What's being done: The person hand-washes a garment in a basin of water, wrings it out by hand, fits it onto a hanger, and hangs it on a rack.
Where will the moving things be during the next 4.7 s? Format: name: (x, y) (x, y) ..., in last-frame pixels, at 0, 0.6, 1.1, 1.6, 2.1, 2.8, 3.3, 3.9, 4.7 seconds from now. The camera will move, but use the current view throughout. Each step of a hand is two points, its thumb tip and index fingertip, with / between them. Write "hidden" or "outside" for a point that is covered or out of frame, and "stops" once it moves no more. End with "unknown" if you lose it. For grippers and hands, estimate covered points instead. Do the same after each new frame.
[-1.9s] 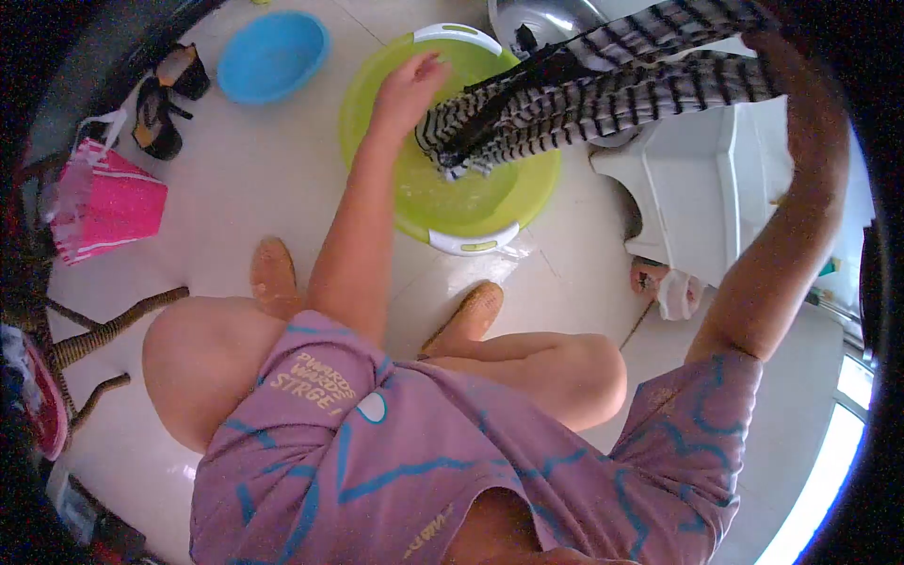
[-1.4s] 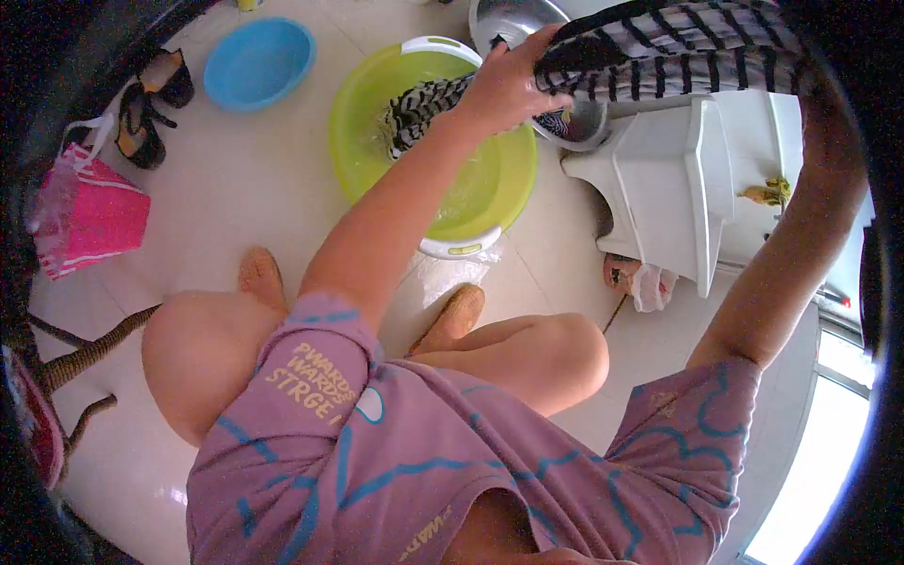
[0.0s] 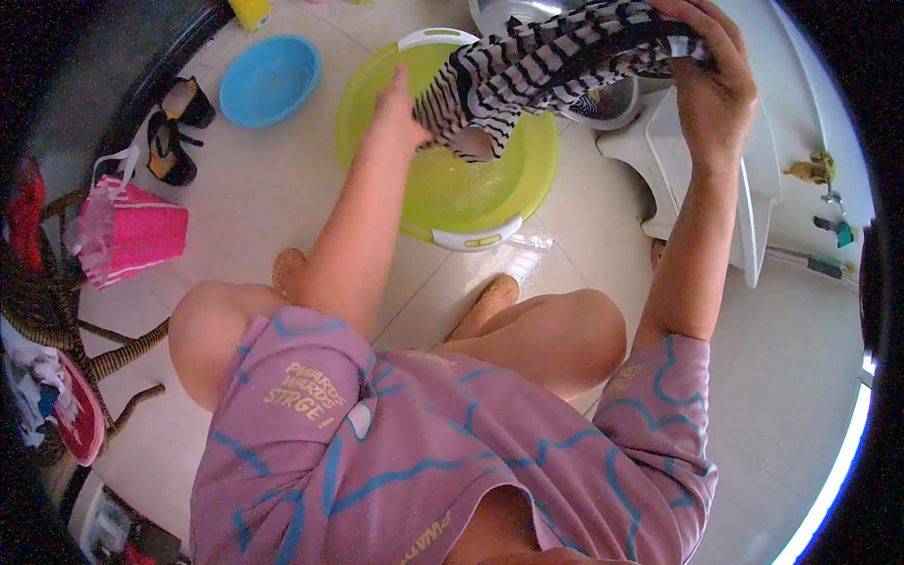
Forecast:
black and white striped garment: (544, 73) (506, 142) (503, 115) (495, 134) (489, 136) (494, 137) (489, 114) (465, 95) (494, 104)
left hand: (407, 62)/(435, 69) (428, 76)/(511, 83) (468, 88)/(490, 77) (457, 123)/(485, 107) (486, 130)/(484, 99) (464, 115)/(486, 110) (474, 108)/(498, 99) (455, 89)/(494, 86) (450, 59)/(451, 47)
right hand: (672, 47)/(661, 7) (576, 151)/(548, 71) (566, 54)/(550, 66) (571, 112)/(519, 76) (501, 71)/(491, 75) (534, 45)/(518, 40) (521, 57)/(524, 47) (467, 94)/(454, 65) (549, 99)/(534, 97)

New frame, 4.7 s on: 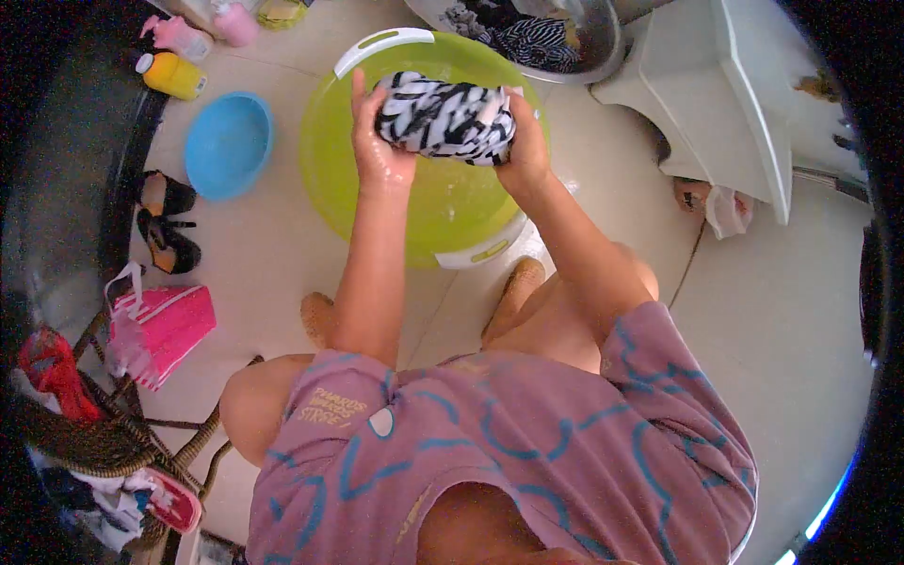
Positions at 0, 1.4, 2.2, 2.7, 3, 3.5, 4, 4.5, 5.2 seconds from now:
black and white striped garment: (446, 119) (524, 168) (505, 95) (427, 89) (414, 60) (388, 105) (437, 42) (463, 103) (465, 211)
left hand: (378, 92)/(378, 69) (565, 239)/(585, 227) (614, 68)/outside (326, 27)/(377, 1) (338, 15)/(375, 4) (247, 54)/(303, 21) (340, 42)/(400, 12) (462, 63)/(516, 43) (435, 108)/(499, 119)
right hand: (509, 90)/(492, 91) (459, 106)/(444, 126) (459, 67)/(432, 75) (493, 58)/(458, 71) (588, 110)/(533, 1) (507, 148)/(498, 71) (565, 45)/(448, 36) (522, 119)/(513, 92) (579, 292)/(516, 306)

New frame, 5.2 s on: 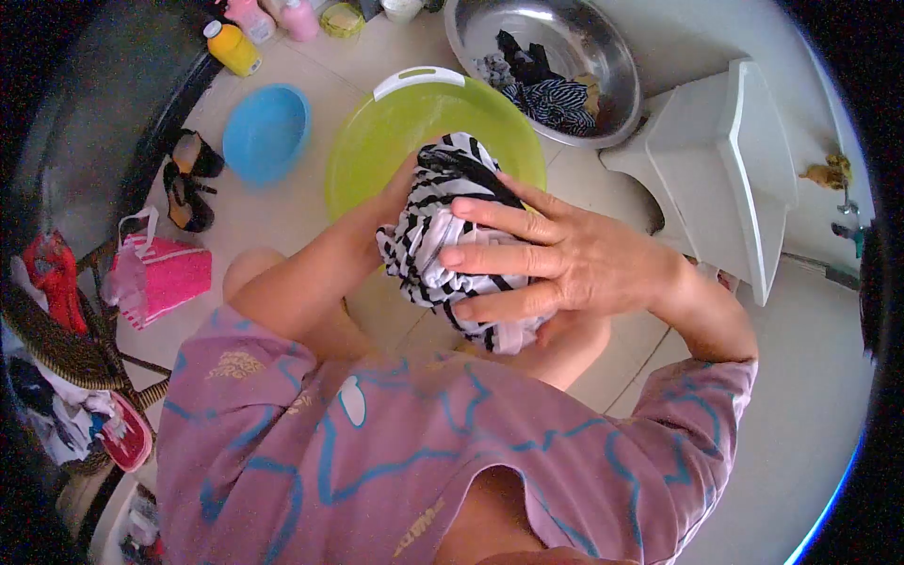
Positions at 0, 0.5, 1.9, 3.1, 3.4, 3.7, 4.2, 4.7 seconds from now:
black and white striped garment: (452, 233) (457, 152) (481, 109) (527, 196) (526, 211) (528, 226) (521, 215) (523, 212)
left hand: (449, 148)/(497, 168) (453, 112)/(490, 110) (401, 67)/(414, 56) (534, 259)/(563, 243) (527, 267)/(557, 268) (554, 288)/(570, 282) (557, 307)/(569, 298) (551, 311)/(557, 301)
right hand: (530, 315)/(472, 308) (453, 186)/(489, 117) (551, 107)/(547, 102) (519, 149)/(488, 149) (516, 163)/(490, 169) (499, 168)/(482, 177) (480, 178)/(463, 174) (498, 167)/(475, 185)

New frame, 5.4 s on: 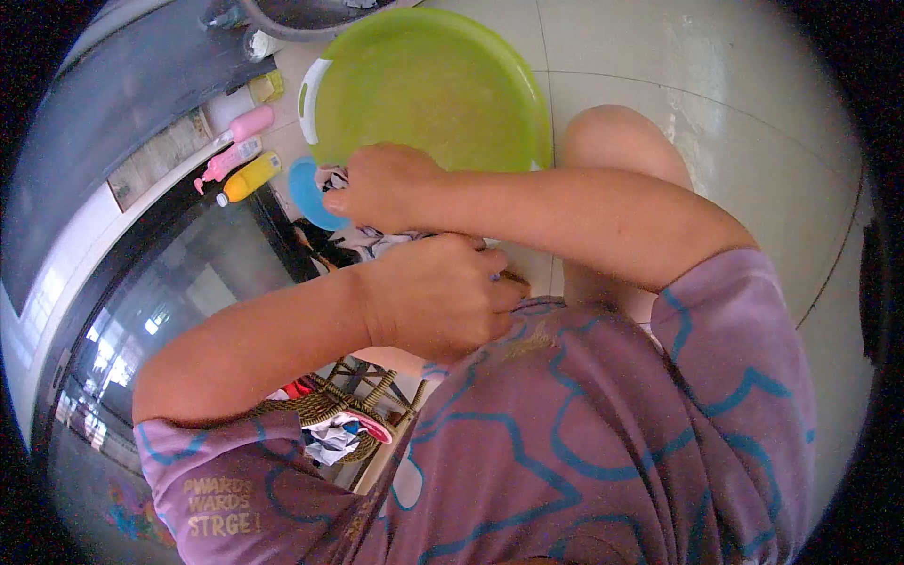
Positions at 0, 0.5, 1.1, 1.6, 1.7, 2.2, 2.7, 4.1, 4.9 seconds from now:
black and white striped garment: (379, 242) (379, 235) (372, 233) (373, 240) (371, 242) (370, 240) (353, 221) (388, 212) (413, 226)
left hand: (476, 333)/(475, 315) (477, 328)/(480, 306) (480, 328)/(481, 311) (489, 330)/(479, 318) (488, 331)/(479, 318) (490, 331)/(482, 315) (491, 323)/(496, 291) (505, 321)/(516, 297) (517, 326)/(530, 297)
right hand: (335, 201)/(371, 200) (337, 196)/(374, 197) (331, 194)/(368, 193) (326, 203)/(365, 198) (326, 203)/(361, 199) (322, 198)/(356, 195) (253, 186)/(285, 198) (303, 121)/(366, 170) (343, 155)/(378, 192)

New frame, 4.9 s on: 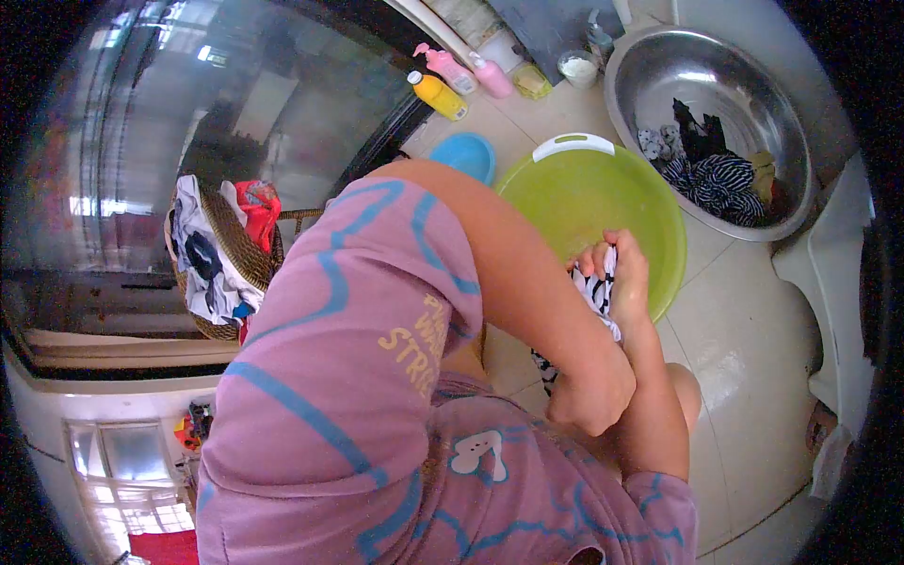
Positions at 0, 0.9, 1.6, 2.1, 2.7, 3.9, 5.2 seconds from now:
black and white striped garment: (590, 299) (566, 325) outside hidden hidden hidden hidden
left hand: (562, 409)/(575, 401) (506, 433)/(516, 436) unknown
right hand: (616, 227)/(604, 265) (602, 279)/(587, 309) (540, 520)/(486, 491) unknown

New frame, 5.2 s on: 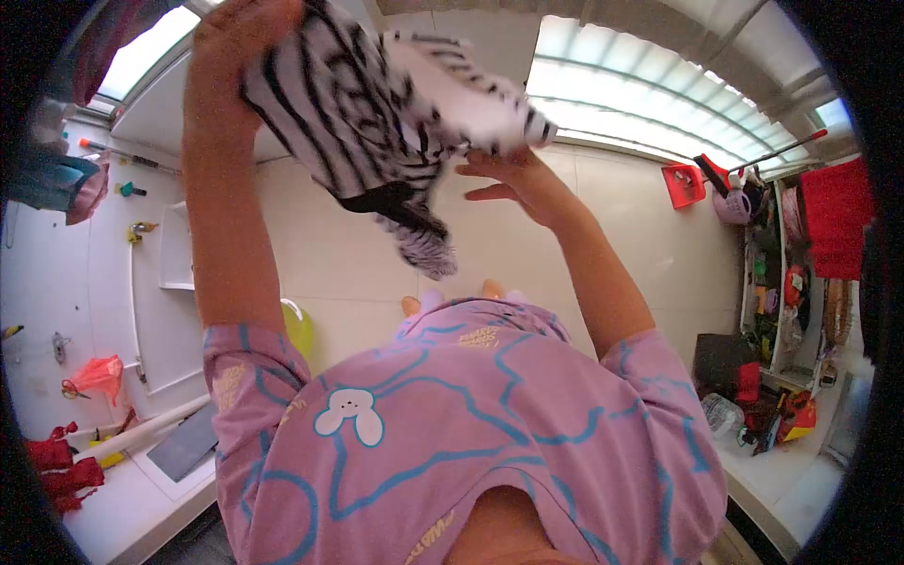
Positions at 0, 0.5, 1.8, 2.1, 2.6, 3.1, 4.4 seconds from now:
black and white striped garment: (388, 127) (445, 139) (523, 117) (475, 150) (557, 155) (517, 154) (351, 129)
left hand: (213, 33)/(231, 33) (385, 153)/(369, 117) (478, 156)/(486, 98) (419, 45)/(398, 23) (551, 141)/(532, 82) outside (250, 31)/(247, 16)
right hand: (478, 164)/(473, 133) (501, 116)/(507, 81) (469, 114)/(431, 91) (462, 163)/(448, 122) (511, 105)/(506, 66) (557, 128)/(519, 90) (408, 156)/(414, 160)

